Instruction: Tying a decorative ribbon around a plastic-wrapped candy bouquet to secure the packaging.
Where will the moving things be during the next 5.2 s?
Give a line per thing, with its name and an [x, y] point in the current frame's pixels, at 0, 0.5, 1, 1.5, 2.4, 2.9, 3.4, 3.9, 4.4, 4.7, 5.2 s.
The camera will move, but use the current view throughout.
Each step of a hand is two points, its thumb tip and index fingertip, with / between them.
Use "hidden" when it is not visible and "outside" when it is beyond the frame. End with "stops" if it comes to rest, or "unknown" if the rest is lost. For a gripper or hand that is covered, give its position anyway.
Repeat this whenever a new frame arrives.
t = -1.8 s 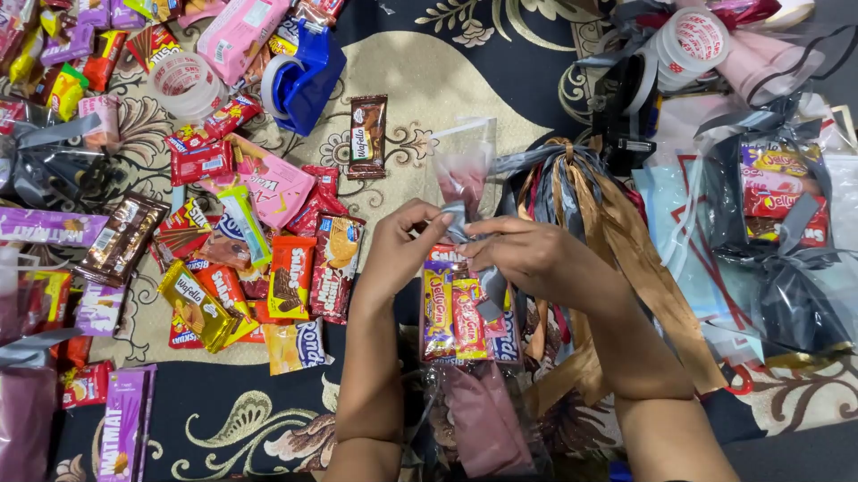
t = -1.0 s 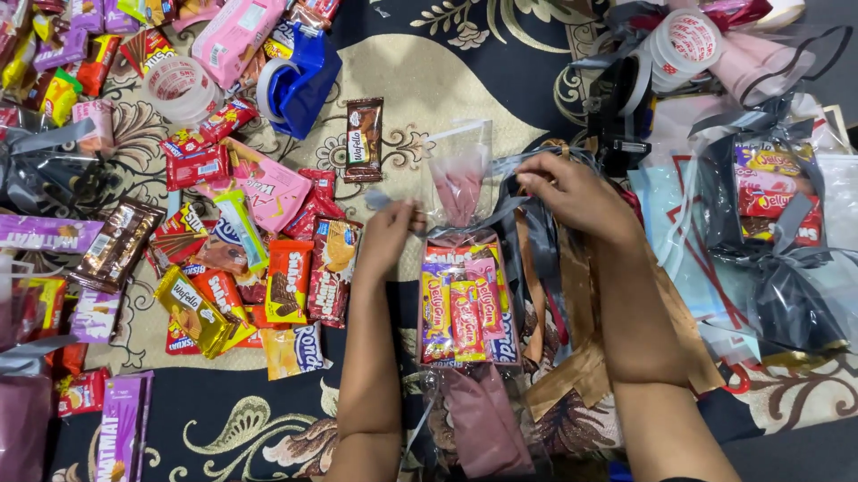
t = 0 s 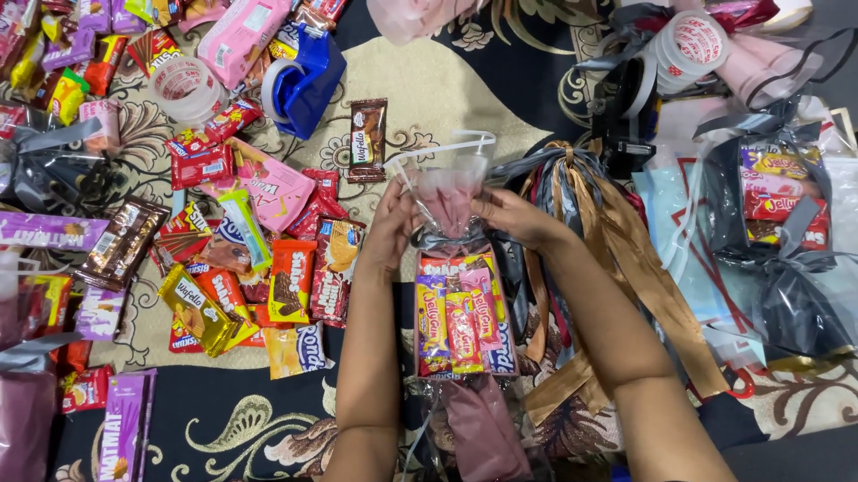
candy bouquet in clear plastic and pink wrap: [463, 313] [462, 311] [457, 279] [458, 279] [457, 265] [442, 262] [459, 268] stops
grey satin ribbon: [453, 244] [453, 244] [456, 206] [455, 205] [449, 192] [425, 190] [444, 196] [447, 194] [450, 197] [451, 198] [443, 199]
left hand: [404, 201]/[409, 182] [430, 183]/[418, 186] [439, 208]/[434, 197] [439, 215]/[441, 208] [425, 202]/[420, 198] [377, 197]/[377, 200] [418, 199]/[414, 195] [431, 197]/[427, 192] [427, 196]/[423, 202] [426, 196]/[419, 198] [440, 205]/[438, 204]
right hand: [465, 198]/[456, 198] [452, 216]/[446, 200] [474, 196]/[472, 192] [468, 214]/[469, 204] [470, 194]/[477, 189] [516, 168]/[530, 170] [477, 198]/[492, 178] [464, 198]/[465, 190] [485, 189]/[484, 183] [494, 193]/[500, 189] [460, 204]/[463, 201]

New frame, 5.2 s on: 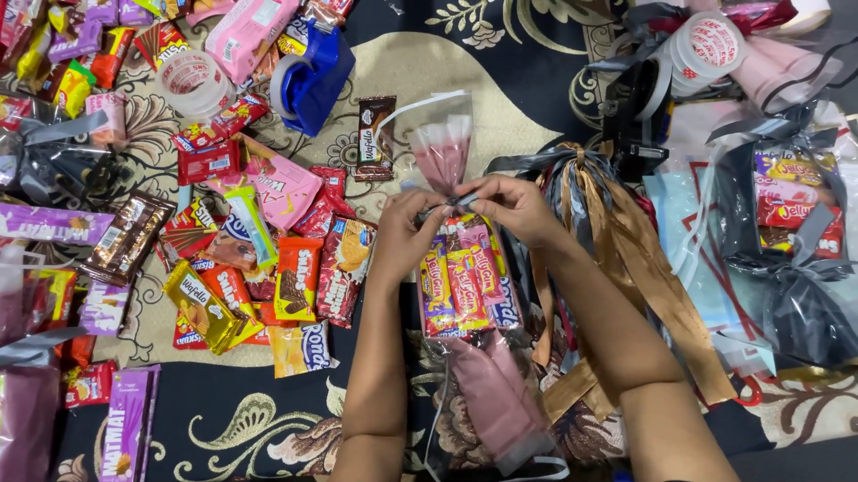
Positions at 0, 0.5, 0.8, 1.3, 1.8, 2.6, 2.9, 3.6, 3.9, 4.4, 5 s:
left hand: [451, 209]/[448, 208] [449, 212]/[441, 205] [456, 212]/[453, 207] [446, 202]/[443, 198] [453, 206]/[444, 195] [448, 203]/[454, 200] [446, 202]/[448, 207] [460, 209]/[464, 202] [460, 210]/[466, 203] [455, 213]/[460, 206] [459, 216]/[458, 207]
right hand: [471, 208]/[473, 205] [458, 214]/[466, 205] [462, 212]/[477, 204] [464, 212]/[477, 206] [463, 214]/[475, 208] [465, 209]/[474, 201] [513, 179]/[487, 211] [478, 220]/[474, 219] [469, 212]/[470, 201] [470, 197]/[473, 186] [461, 209]/[461, 196]

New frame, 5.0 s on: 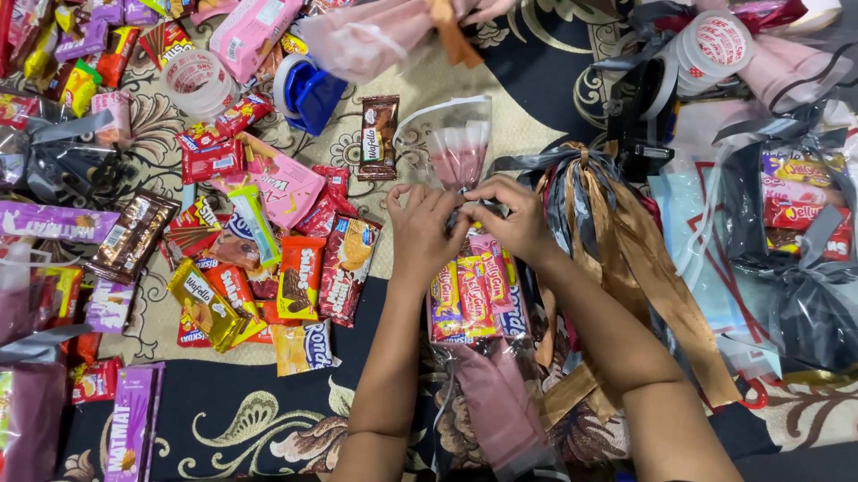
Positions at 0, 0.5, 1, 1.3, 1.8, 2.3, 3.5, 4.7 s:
left hand: [462, 216]/[462, 207] [464, 212]/[464, 205] [461, 211]/[461, 208] [458, 207]/[452, 208] [457, 202]/[464, 201] [452, 201]/[456, 205] [453, 209]/[461, 200] [451, 209]/[458, 210]
right hand: [465, 208]/[464, 196] [470, 200]/[467, 195] [476, 199]/[474, 187] [459, 218]/[459, 190] [471, 198]/[467, 185] [486, 190]/[484, 179] [481, 199]/[497, 178] [474, 213]/[464, 215]

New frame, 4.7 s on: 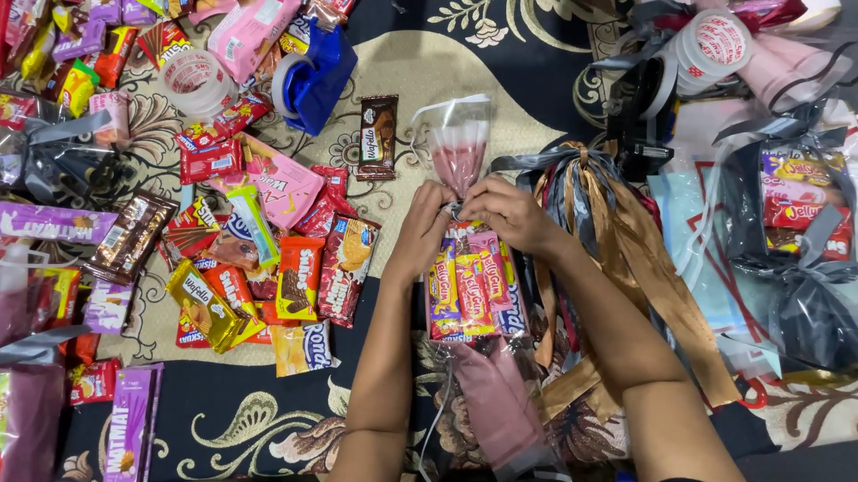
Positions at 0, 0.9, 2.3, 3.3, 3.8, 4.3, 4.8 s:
left hand: [449, 208]/[456, 209] [456, 221]/[455, 208] [424, 199]/[422, 207] [447, 220]/[453, 211] [470, 255]/[471, 243] [464, 265]/[468, 245] [451, 197]/[439, 201]
right hand: [472, 211]/[462, 214] [468, 211]/[462, 213] [496, 190]/[499, 187] [486, 243]/[477, 240] [482, 210]/[487, 190] [501, 165]/[504, 167] [487, 193]/[489, 187]

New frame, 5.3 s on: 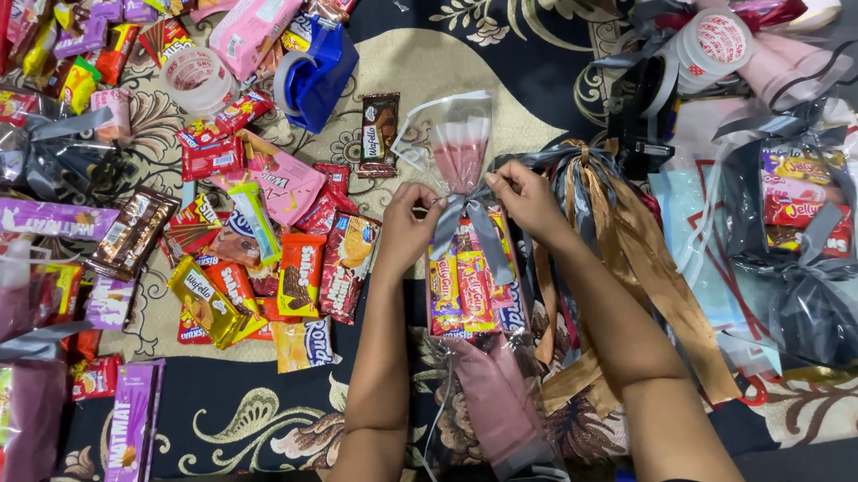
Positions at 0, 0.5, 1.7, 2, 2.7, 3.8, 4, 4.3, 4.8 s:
candy bouquet in clear plastic and pink wrap: [473, 273] [476, 272] [470, 240] [465, 233] [455, 253] [441, 280] [441, 278] [443, 275] [449, 290]
grey satin ribbon: [465, 201] [456, 390] stops
left hand: [443, 204]/[433, 207] [423, 216]/[433, 202] [408, 266]/[415, 215] [436, 244]/[407, 214] [469, 343]/[423, 254] [388, 227]/[480, 235] [366, 185]/[364, 156] [404, 211]/[386, 201] [388, 196]/[407, 194]
right hand: [490, 177]/[494, 187] [486, 220]/[488, 198] [524, 265]/[524, 219] [520, 255]/[516, 223] [551, 239]/[555, 221] [538, 273]/[535, 250] [539, 255]/[541, 231] [525, 217]/[528, 206] [492, 177]/[471, 195]

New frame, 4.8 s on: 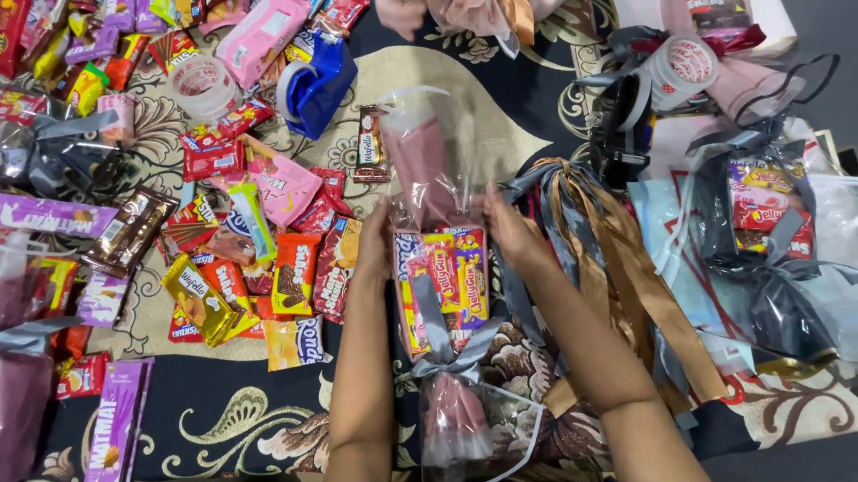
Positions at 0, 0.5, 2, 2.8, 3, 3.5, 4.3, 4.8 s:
candy bouquet in clear plastic and pink wrap: [442, 292] [455, 305] [453, 319] stops
left hand: [386, 200]/[404, 199] [396, 205]/[397, 189] [428, 244]/[433, 226] [427, 247]/[433, 225] [431, 244]/[436, 220] [429, 240]/[430, 214] [425, 231]/[436, 219] [424, 238]/[427, 221]
right hand: [485, 181]/[465, 201] [490, 187]/[481, 184] [455, 247]/[459, 232] [436, 236]/[447, 223] [444, 243]/[449, 233] [445, 246]/[445, 227] [455, 244]/[455, 232] [451, 244]/[453, 230]

